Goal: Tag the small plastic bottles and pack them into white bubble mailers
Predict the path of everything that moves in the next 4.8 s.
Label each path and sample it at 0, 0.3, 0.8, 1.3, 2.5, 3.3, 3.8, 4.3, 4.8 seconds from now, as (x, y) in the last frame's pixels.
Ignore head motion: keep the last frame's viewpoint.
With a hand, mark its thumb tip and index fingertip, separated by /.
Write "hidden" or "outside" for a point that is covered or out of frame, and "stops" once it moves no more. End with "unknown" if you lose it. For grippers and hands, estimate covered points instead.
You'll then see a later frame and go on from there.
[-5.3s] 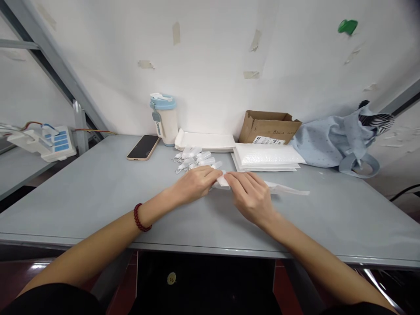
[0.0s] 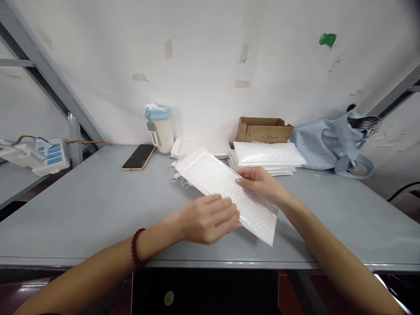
white bubble mailer: (228, 192) (236, 190) (248, 210) (249, 205) (253, 201) (256, 207) (261, 200) (257, 208) (259, 210)
small plastic bottle: hidden hidden hidden hidden (202, 161) (212, 181) hidden hidden hidden
small plastic bottle: (216, 194) (216, 194) (216, 194) (216, 194) (216, 194) (218, 197) (220, 198) (205, 186) hidden
left hand: (233, 218)/(234, 214) (195, 163)/(196, 156) (209, 189)/(209, 187) (216, 207)/(217, 205) (194, 165)/(192, 165) (208, 181)/(217, 180) (212, 203)/(211, 203) (203, 190)/(205, 187) (216, 200)/(219, 204)
right hand: (234, 180)/(228, 179) (242, 173)/(238, 181) (213, 221)/(216, 176) (228, 220)/(219, 181) (232, 198)/(227, 178) (228, 198)/(225, 176) (233, 187)/(236, 166) (226, 202)/(222, 178) (222, 208)/(217, 183)

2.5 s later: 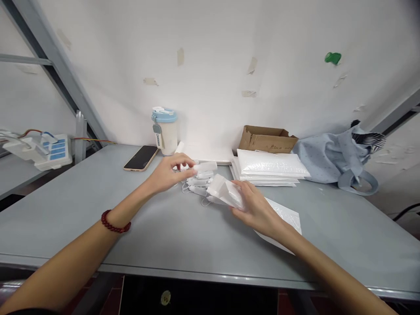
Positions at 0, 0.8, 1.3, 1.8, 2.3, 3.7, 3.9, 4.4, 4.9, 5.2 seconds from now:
white bubble mailer: (256, 211) (259, 218) (265, 211) (260, 219) (262, 221) (256, 223) (255, 221) stops
small plastic bottle: (206, 166) (215, 188) hidden hidden hidden hidden hidden hidden hidden hidden
small plastic bottle: (217, 201) (219, 204) (221, 206) (207, 192) hidden hidden hidden hidden hidden hidden
left hand: (197, 170)/(195, 170) (211, 188)/(220, 187) (213, 210)/(212, 210) (204, 196)/(207, 193) (218, 207)/(221, 212) (221, 222)/(228, 223) (209, 193)/(212, 194) (204, 186)/(205, 184) (209, 185)/(211, 188) (208, 180)/(211, 184)
right hand: (234, 207)/(230, 185) (230, 206)/(228, 183) (236, 196)/(239, 173) (228, 211)/(225, 185) (223, 217)/(219, 190) (231, 196)/(229, 205) (224, 218)/(222, 191) (228, 242)/(220, 194) (227, 238)/(219, 195) (227, 235)/(219, 194)

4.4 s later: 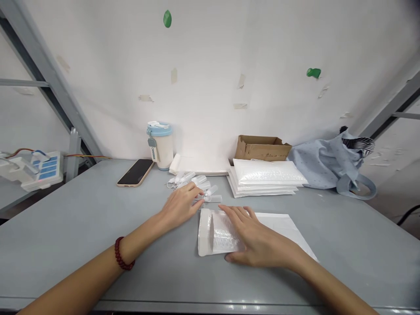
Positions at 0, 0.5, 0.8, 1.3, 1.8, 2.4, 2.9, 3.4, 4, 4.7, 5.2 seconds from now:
small plastic bottle: (211, 191) (211, 190) (209, 190) (206, 206) (212, 216) (215, 218) hidden hidden hidden hidden hidden
left hand: (201, 199)/(202, 197) (206, 198)/(209, 201) (205, 193)/(209, 197) (201, 195)/(201, 199) (209, 213)/(210, 216) (210, 218)/(212, 226) (209, 229)/(217, 234) (211, 234)/(219, 238) (216, 235)/(220, 240) (212, 227)/(214, 235) (213, 236)/(217, 239)
right hand: (229, 262)/(218, 207) (228, 257)/(217, 209) (227, 254)/(217, 207) (228, 238)/(222, 196) (228, 232)/(223, 194) (228, 231)/(222, 198) (225, 239)/(217, 203) (224, 242)/(215, 207) stops

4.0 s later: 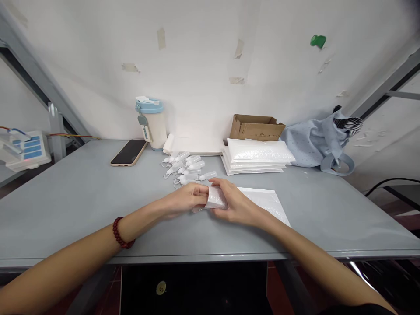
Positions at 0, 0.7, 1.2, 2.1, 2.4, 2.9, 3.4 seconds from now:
left hand: (209, 205)/(213, 209) (205, 199)/(207, 205) (206, 206)/(210, 208) (191, 196)/(189, 204) (201, 201)/(201, 211) (208, 204)/(207, 199) (210, 213)/(203, 208)
right hand: (215, 211)/(208, 182) (215, 211)/(207, 183) (215, 212)/(206, 183) (206, 226)/(206, 189) (204, 223)/(208, 188) (204, 227)/(209, 186) (203, 227)/(203, 188)

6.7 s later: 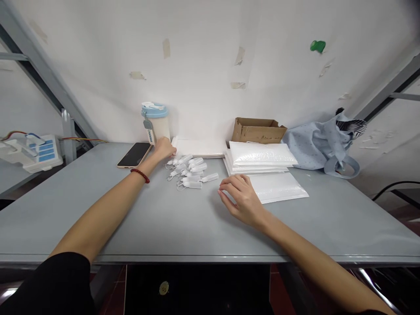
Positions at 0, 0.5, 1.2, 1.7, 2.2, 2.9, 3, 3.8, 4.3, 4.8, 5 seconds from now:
white bubble mailer: (199, 146) (186, 115) (230, 184) (245, 199) (241, 200) (244, 199) (244, 198) (244, 198) (240, 201) (240, 198) (239, 198)
small plastic bottle: (192, 179) (192, 179) (192, 179) (192, 179) (192, 179) (192, 179) (192, 179) (192, 179) (192, 179) (192, 179) (177, 188)
left hand: (174, 151)/(174, 152) (156, 124)/(150, 122) (198, 179)/(194, 177) (214, 209)/(216, 200) (210, 205)/(215, 200) (188, 183)/(186, 185) (186, 185)/(186, 185) (184, 188)/(183, 186) (206, 196)/(208, 201) (181, 182)/(184, 183) (167, 188)/(169, 187)
right hand: (222, 191)/(219, 193) (232, 182)/(226, 182) (234, 186)/(236, 166) (219, 218)/(219, 172) (224, 215)/(213, 180) (227, 207)/(217, 178) (227, 205)/(217, 177) (226, 202)/(218, 175) (221, 209)/(213, 181) (223, 205)/(216, 178) (223, 204)/(216, 177)

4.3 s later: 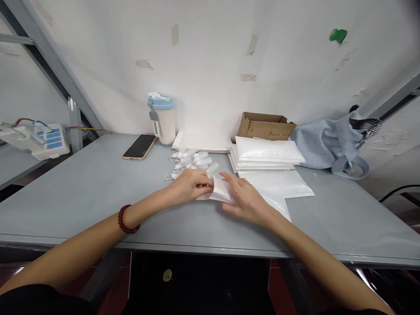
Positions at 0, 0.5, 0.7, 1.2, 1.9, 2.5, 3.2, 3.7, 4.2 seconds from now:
small plastic bottle: (197, 173) (197, 173) (181, 180) (197, 185) hidden hidden hidden hidden hidden
small plastic bottle: (213, 168) (213, 168) (213, 168) (213, 168) (213, 168) (207, 166) (211, 183) hidden hidden
left hand: (211, 189)/(213, 194) (186, 175)/(189, 176) (172, 180)/(174, 179) (194, 187)/(196, 187) unknown
right hand: (226, 203)/(218, 175) (227, 200)/(221, 172) (228, 199)/(222, 171) (226, 203)/(218, 175) (224, 205)/(217, 174) (233, 195)/(229, 169) (229, 200)/(221, 173) (223, 203)/(215, 175) (222, 198)/(218, 170)

